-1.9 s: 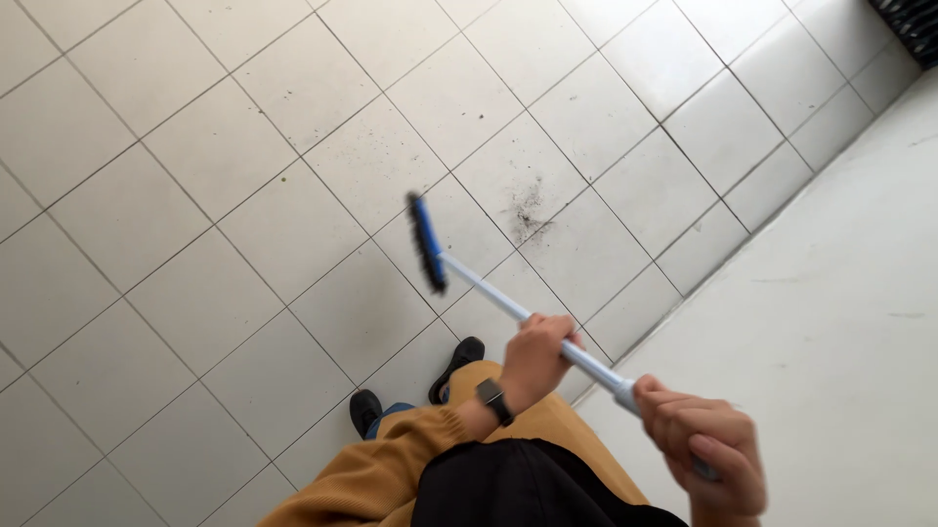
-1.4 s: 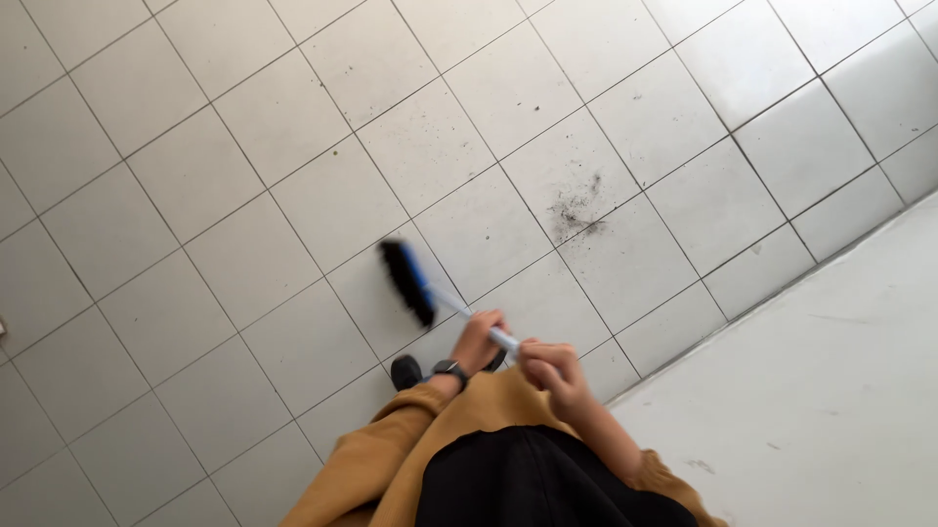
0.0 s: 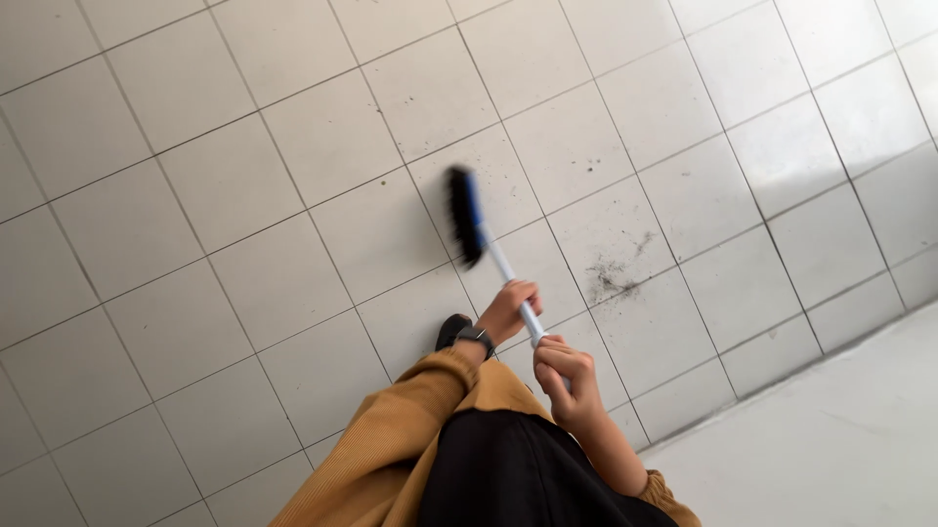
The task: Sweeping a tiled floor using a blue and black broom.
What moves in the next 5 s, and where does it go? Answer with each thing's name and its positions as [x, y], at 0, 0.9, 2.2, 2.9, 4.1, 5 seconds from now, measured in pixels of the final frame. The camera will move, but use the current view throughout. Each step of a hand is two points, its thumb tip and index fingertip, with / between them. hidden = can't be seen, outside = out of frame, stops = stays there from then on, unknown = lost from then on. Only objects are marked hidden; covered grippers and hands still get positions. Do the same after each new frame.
blue and black broom: [500, 262] [352, 295] [312, 213] [561, 41] outside outside
left hand: [536, 306]/[529, 307] [417, 302]/[411, 305] [389, 228]/[386, 226] [613, 106]/[602, 116] [495, 37]/[487, 49] [489, 35]/[487, 33]
right hand: [541, 368]/[551, 378] [451, 285]/[455, 308] [413, 190]/[426, 212] [661, 78]/[661, 104] outside/[507, 11] outside

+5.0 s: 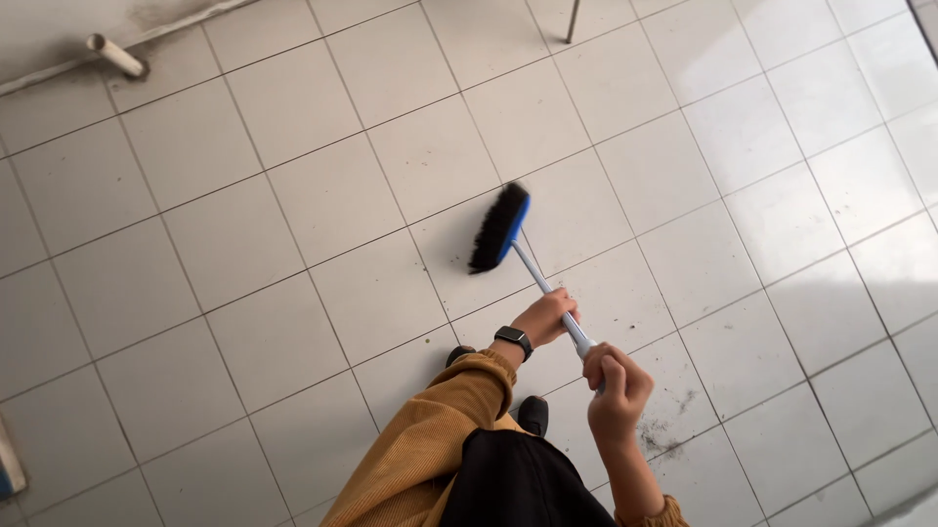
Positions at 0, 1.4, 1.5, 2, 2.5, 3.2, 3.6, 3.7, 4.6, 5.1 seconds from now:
blue and black broom: [531, 266] [714, 374] [739, 390] [581, 373] [767, 491] outside outside outside [555, 294] [761, 349]
left hand: [573, 321]/[571, 320] [676, 429]/[664, 422] [705, 453]/[690, 444] [578, 402]/[565, 401] [712, 526]/[704, 519] outside outside outside [560, 328]/[554, 326] [734, 405]/[724, 401]
right hand: [607, 360]/[601, 383] [693, 461]/[685, 472] [735, 521]/outside [682, 497]/[667, 514] outside outside outside outside [665, 366]/[653, 386] [807, 451]/[787, 464]

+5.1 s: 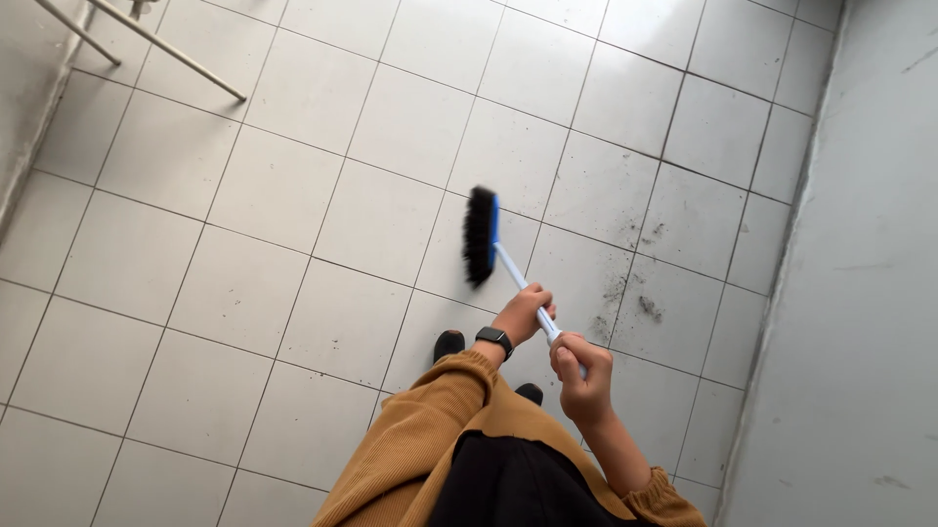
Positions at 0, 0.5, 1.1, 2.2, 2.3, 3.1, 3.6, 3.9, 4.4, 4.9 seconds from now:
blue and black broom: [511, 268] [459, 225] [513, 192] [594, 346] [653, 348] [821, 512] [767, 415] [797, 372] [818, 456] [782, 340]
left hand: [554, 305]/[546, 309] [551, 269]/[529, 269] [558, 235]/[548, 239] [618, 372]/[608, 375] [663, 380]/[655, 383] outside [697, 430]/[694, 424] [733, 401]/[723, 392] [746, 489]/[740, 481] [721, 381]/[708, 371]
right hand: [563, 349]/[562, 369] [643, 312]/[639, 337] [596, 243]/[584, 269] [699, 425]/[699, 444] [746, 459]/[747, 472] outside [768, 457]/[761, 468] [805, 454]/[797, 462] outside [788, 432]/[779, 440]

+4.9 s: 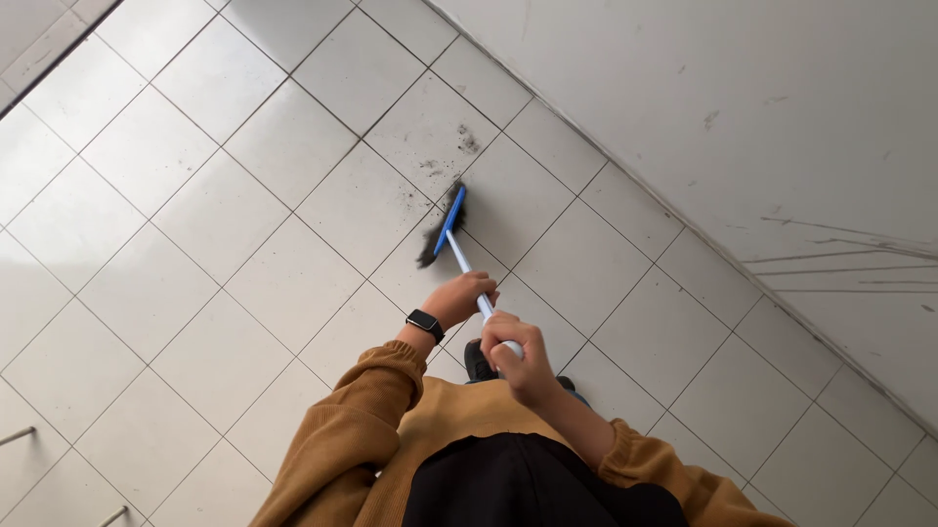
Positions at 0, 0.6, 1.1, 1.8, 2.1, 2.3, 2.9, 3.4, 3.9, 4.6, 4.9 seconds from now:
blue and black broom: [459, 253] [533, 229] [707, 233] [632, 144] [755, 178] [811, 186] [625, 97] [497, 10] [604, 42] [483, 50] outside
left hand: [498, 293]/[486, 297] [601, 269]/[587, 271] [713, 301]/[716, 294] [647, 203]/[635, 206] [777, 242]/[775, 235] [780, 270]/[793, 255] [612, 153]/[608, 156] [524, 77]/[511, 86] [647, 113]/[648, 101] [504, 125]/[501, 113] [521, 60]/[512, 30]
right hand: [496, 350]/[501, 360] [674, 340]/[677, 348] [778, 288]/[772, 308] [724, 223]/[724, 233] [930, 231]/[921, 252] [844, 223]/[842, 241] [599, 124]/[606, 135] [515, 50]/[524, 60] [674, 4]/[670, 28] [490, 47]/[500, 65] outside

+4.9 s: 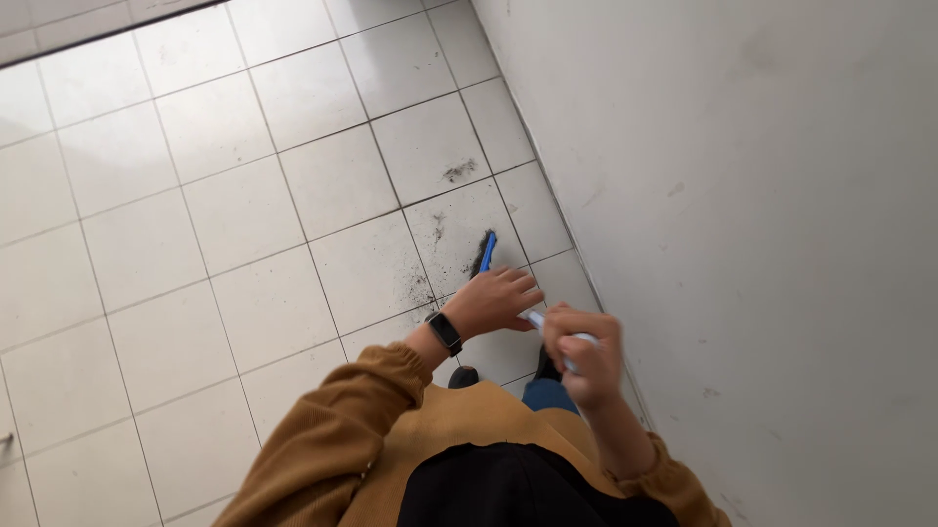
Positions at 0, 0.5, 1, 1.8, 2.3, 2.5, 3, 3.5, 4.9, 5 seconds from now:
blue and black broom: [485, 261] [524, 261] [545, 340] [539, 513] [503, 345] [496, 298] [491, 370] [434, 415] [476, 266] [476, 259]
left hand: [531, 325]/[536, 293] [643, 276]/[606, 250] [632, 282]/[617, 278] [558, 412]/[550, 417] [535, 278]/[538, 289] [531, 234]/[533, 246] [533, 252]/[541, 271] [475, 347]/[480, 350] [533, 231]/[536, 231] [537, 210]/[541, 211]
right hand: [571, 339]/[578, 356] [775, 257]/[775, 267] [772, 266]/[764, 276] [577, 398]/[598, 399] [580, 278]/[595, 274] [588, 230]/[599, 224] [613, 163]/[621, 172] [518, 340]/[531, 339] [580, 229]/[590, 235] [593, 195]/[601, 191]

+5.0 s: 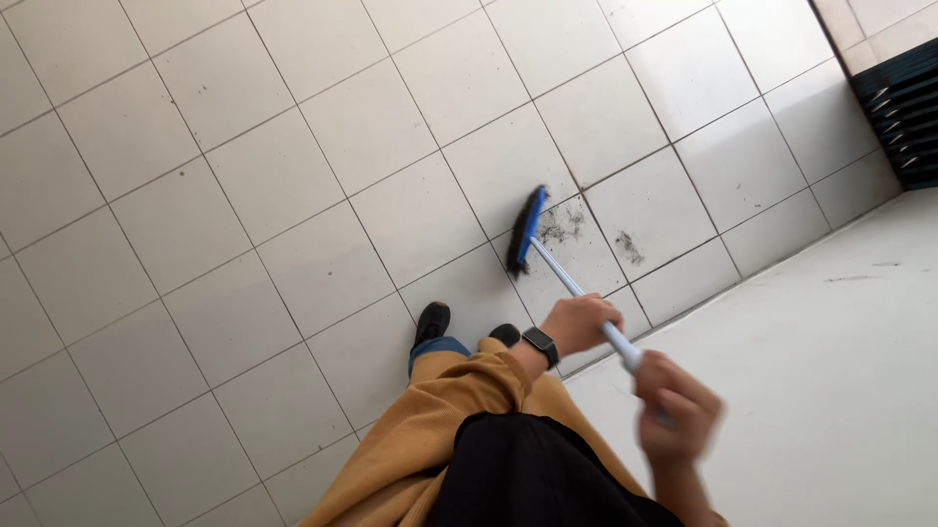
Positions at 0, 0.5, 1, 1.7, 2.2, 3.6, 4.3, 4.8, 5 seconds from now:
blue and black broom: [557, 269] [462, 211] [446, 230] [457, 248] [452, 192] [344, 172] [489, 210] [399, 274] [298, 320]
left hand: [615, 329]/[614, 333] [535, 264]/[522, 267] [544, 274]/[515, 275] [512, 288]/[501, 288] [501, 248]/[494, 239] [460, 227]/[451, 233] [530, 276]/[515, 272] [512, 342]/[501, 337] [399, 324]/[393, 328]
right hand: [665, 389]/[668, 397] [517, 346]/[540, 326] [492, 422]/[512, 422] [487, 300]/[487, 306] [464, 260]/[469, 270] [479, 272]/[477, 290] [500, 288]/[493, 302] [568, 410]/[585, 426] [432, 334]/[434, 352]

